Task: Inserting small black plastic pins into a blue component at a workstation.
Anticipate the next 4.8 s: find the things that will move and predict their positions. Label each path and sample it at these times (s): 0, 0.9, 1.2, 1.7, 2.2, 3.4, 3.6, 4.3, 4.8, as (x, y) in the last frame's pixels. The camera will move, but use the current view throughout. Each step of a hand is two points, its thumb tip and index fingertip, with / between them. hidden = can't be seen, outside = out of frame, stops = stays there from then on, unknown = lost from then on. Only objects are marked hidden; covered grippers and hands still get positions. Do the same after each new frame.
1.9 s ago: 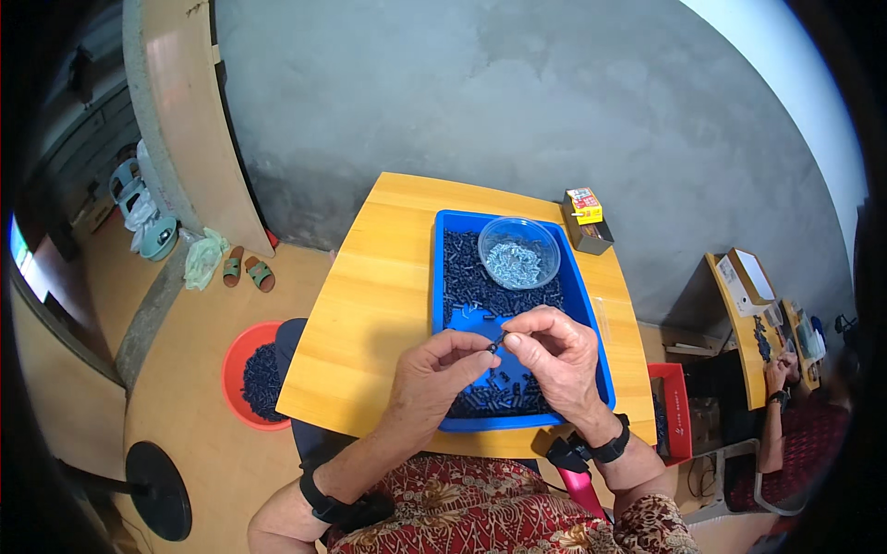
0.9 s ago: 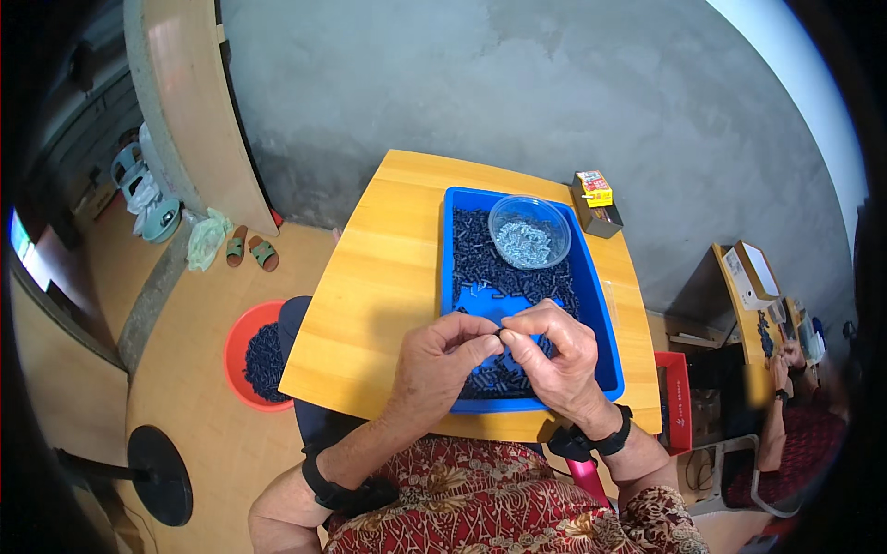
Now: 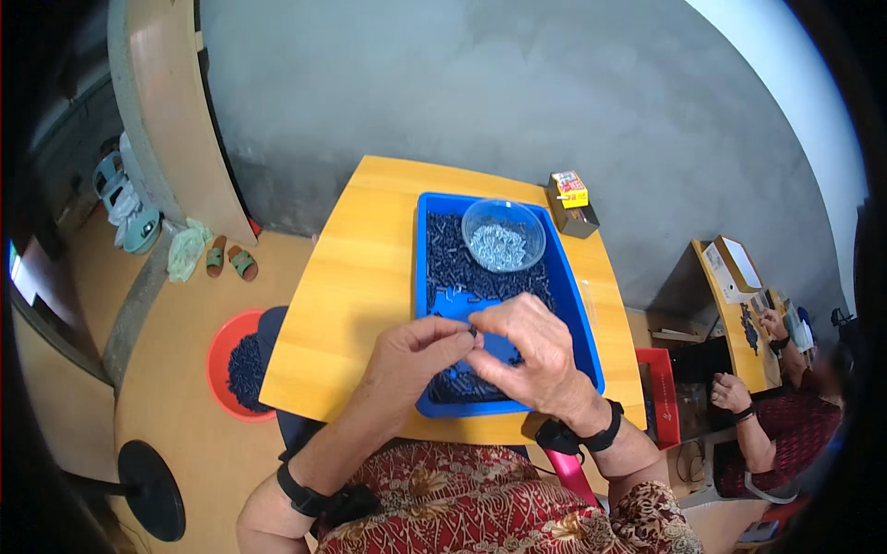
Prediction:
small black plastic piece with metal clip: (473, 331) (485, 339) stops
right hand: (474, 348)/(481, 327) (479, 352)/(491, 333) (493, 351)/(494, 334) (486, 351)/(495, 331) (479, 354)/(493, 331) (480, 356)/(487, 332) (481, 359)/(491, 333) (478, 360)/(490, 332) (492, 343)/(494, 333)

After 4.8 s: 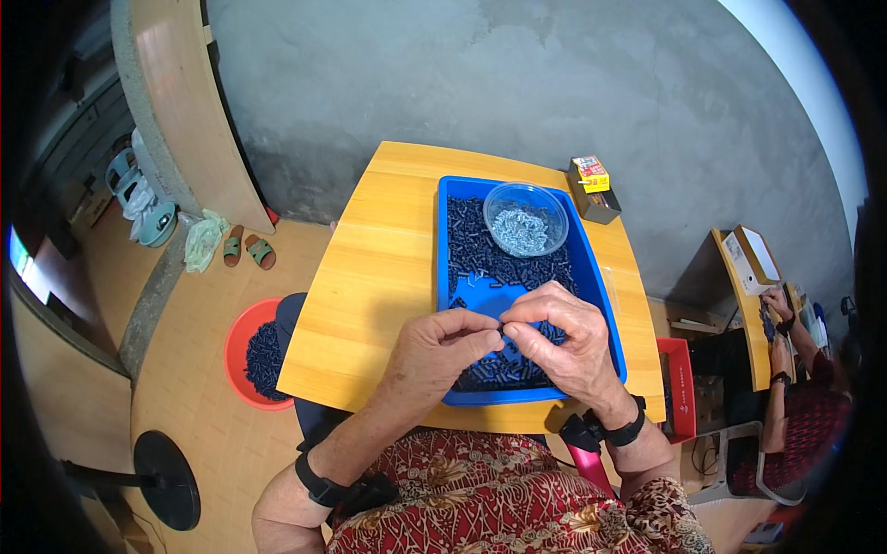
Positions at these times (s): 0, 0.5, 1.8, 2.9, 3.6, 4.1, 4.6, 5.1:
small black plastic piece with metal clip: (500, 328) (497, 325) (499, 335) (481, 342) (487, 330) (437, 305) hidden hidden
left hand: (496, 337)/(499, 333) (489, 330)/(493, 326) (496, 337)/(500, 341) (477, 346)/(483, 346) (479, 327)/(483, 325) (428, 311)/(430, 300) (205, 320)/(200, 311) (230, 315)/(234, 307)
right hand: (512, 331)/(514, 320) (501, 346)/(511, 316) (497, 345)/(513, 324) (482, 359)/(504, 347) (490, 345)/(510, 334) (494, 346)/(499, 317) (530, 323)/(533, 314) (587, 304)/(592, 299)

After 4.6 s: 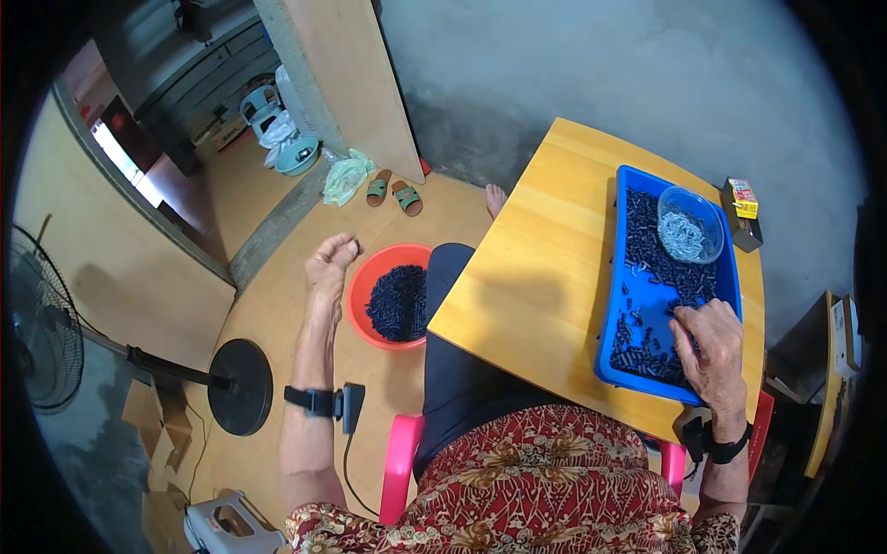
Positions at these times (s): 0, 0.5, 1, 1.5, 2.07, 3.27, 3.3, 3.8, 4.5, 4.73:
left hand: (353, 246)/(348, 237) (390, 246)/(394, 240) (609, 245)/(611, 238) (688, 222)/(682, 224) (646, 283)/(645, 274) (683, 331)/(680, 330) (682, 331)/(679, 330) (675, 332)/(674, 335) stops
right hand: (678, 325)/(685, 316) (724, 322)/(730, 318) (736, 333)/(739, 331) (732, 335)/(737, 328) (730, 335)/(735, 329) (685, 353)/(703, 329) (682, 353)/(699, 330) (678, 345)/(691, 330) (685, 341)/(693, 329) (687, 340)/(695, 330)

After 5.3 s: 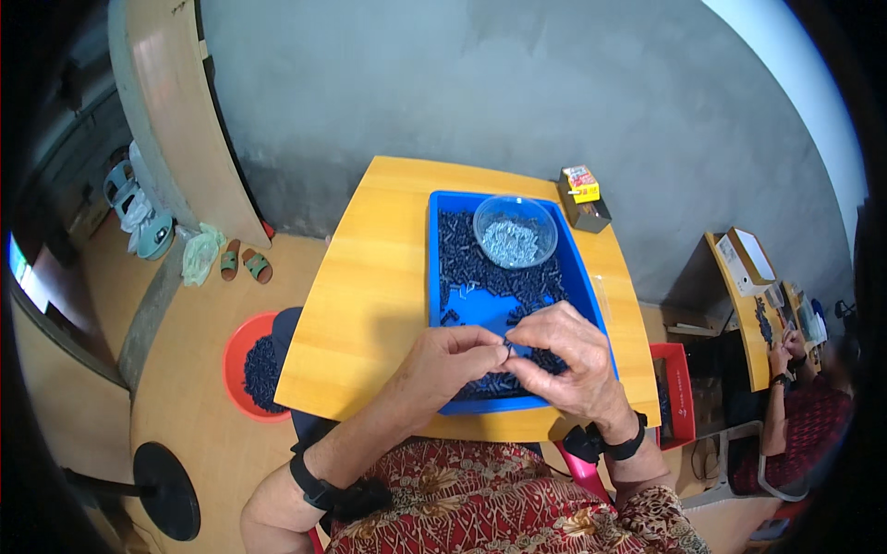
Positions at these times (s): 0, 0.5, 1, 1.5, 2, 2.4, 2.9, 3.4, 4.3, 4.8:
small black plastic piece: (507, 346) (501, 345) (502, 344) (502, 343) (504, 342) (506, 345) (504, 346) (505, 349) (469, 326) (460, 325)
left hand: (504, 352)/(506, 357) (498, 344)/(500, 349) (498, 340)/(497, 332) (500, 344)/(502, 341) (502, 345)/(501, 342) (502, 344)/(501, 344) (500, 344)/(502, 346) (500, 346)/(501, 349) (465, 335)/(467, 332) (458, 330)/(461, 329)
right hand: (513, 361)/(520, 339) (512, 358)/(515, 341) (508, 347)/(505, 326) (500, 363)/(506, 338) (508, 352)/(515, 339) (506, 356)/(514, 338) (506, 356)/(515, 340) (505, 356)/(514, 343) (509, 326)/(506, 320) (482, 332)/(481, 327)

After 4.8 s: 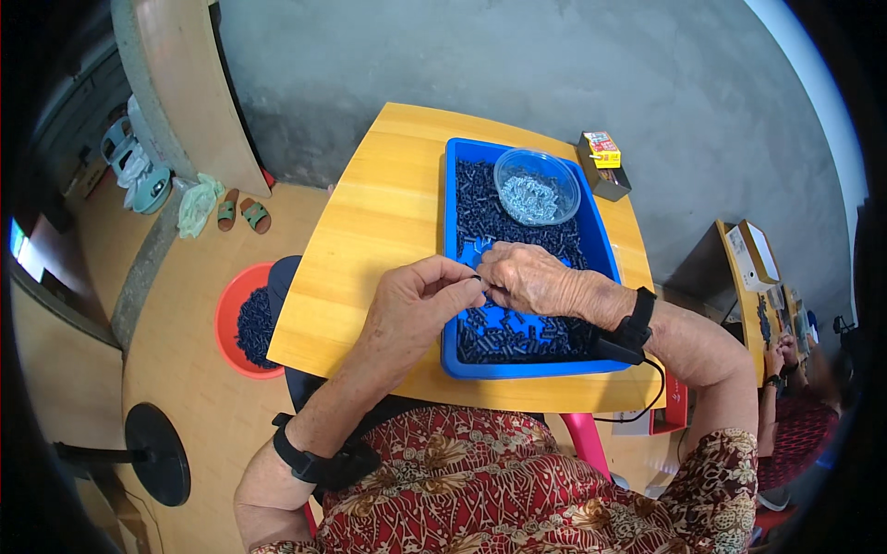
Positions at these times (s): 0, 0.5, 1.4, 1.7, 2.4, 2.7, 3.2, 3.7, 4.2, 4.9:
small black plastic piece: (478, 280) (486, 288) (504, 304) (504, 305) (507, 306) (504, 306) stops
small silver metal clip: hidden (507, 279) (515, 304) (513, 305) (514, 304) (510, 306) (505, 307) (503, 311) (502, 301) (500, 303)
left hand: (477, 286)/(479, 284) (484, 297)/(485, 293) (498, 311)/(496, 304) (500, 315)/(498, 305) (501, 316)/(498, 305) (498, 318)/(492, 307) (494, 318)/(491, 302) (492, 318)/(489, 304) (495, 311)/(496, 306) (495, 308)/(499, 309)
right hand: (494, 291)/(494, 286) (519, 285)/(513, 278) (525, 313)/(519, 298) (528, 310)/(522, 301) (521, 303)/(522, 297) (516, 307)/(520, 302) (519, 309)/(525, 304) (519, 313)/(521, 306) (509, 320)/(514, 295) (500, 314)/(509, 303)

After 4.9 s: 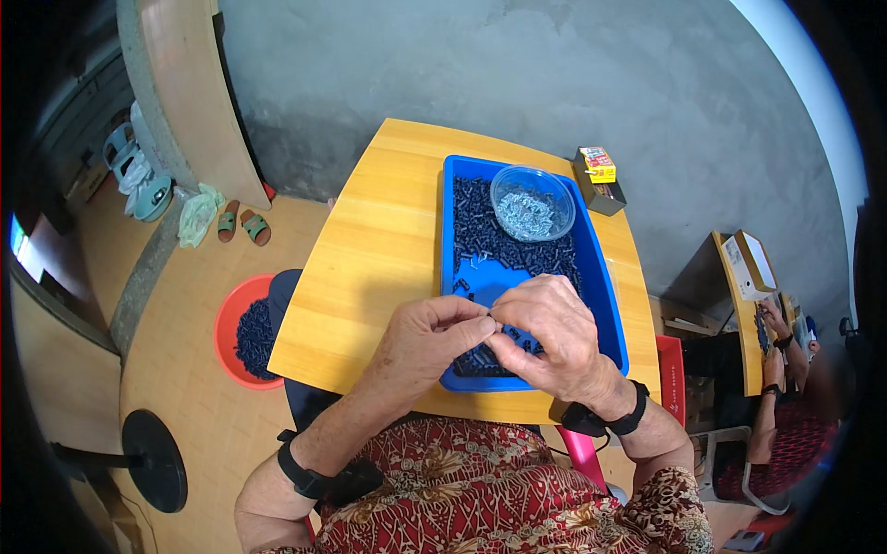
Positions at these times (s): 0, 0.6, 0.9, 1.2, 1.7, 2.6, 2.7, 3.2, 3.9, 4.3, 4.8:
small black plastic piece: (493, 320) (494, 322) (498, 328) (483, 325) (489, 328) (499, 315) (500, 317) (482, 329) (485, 333) (475, 321) (471, 318)
small silver metal clip: (495, 318) (494, 319) (498, 325) hidden hidden hidden hidden hidden hidden (478, 321) (472, 318)
left hand: (490, 322)/(495, 323) (486, 324)/(491, 321) (490, 325)/(492, 325) (480, 330)/(486, 326) (481, 327)/(487, 323) (492, 313)/(499, 311) (491, 314)/(497, 313) (478, 324)/(485, 326) (482, 334)/(486, 329) (475, 329)/(477, 323) (470, 326)/(470, 323)
right hand: (496, 328)/(504, 318) (493, 332)/(505, 315) (495, 333)/(505, 319) (490, 339)/(499, 322) (492, 340)/(502, 320) (501, 327)/(514, 306) (501, 329)/(512, 308) (487, 339)/(501, 326) (489, 343)/(500, 330) (556, 283)/(559, 258) (565, 279)/(562, 273)

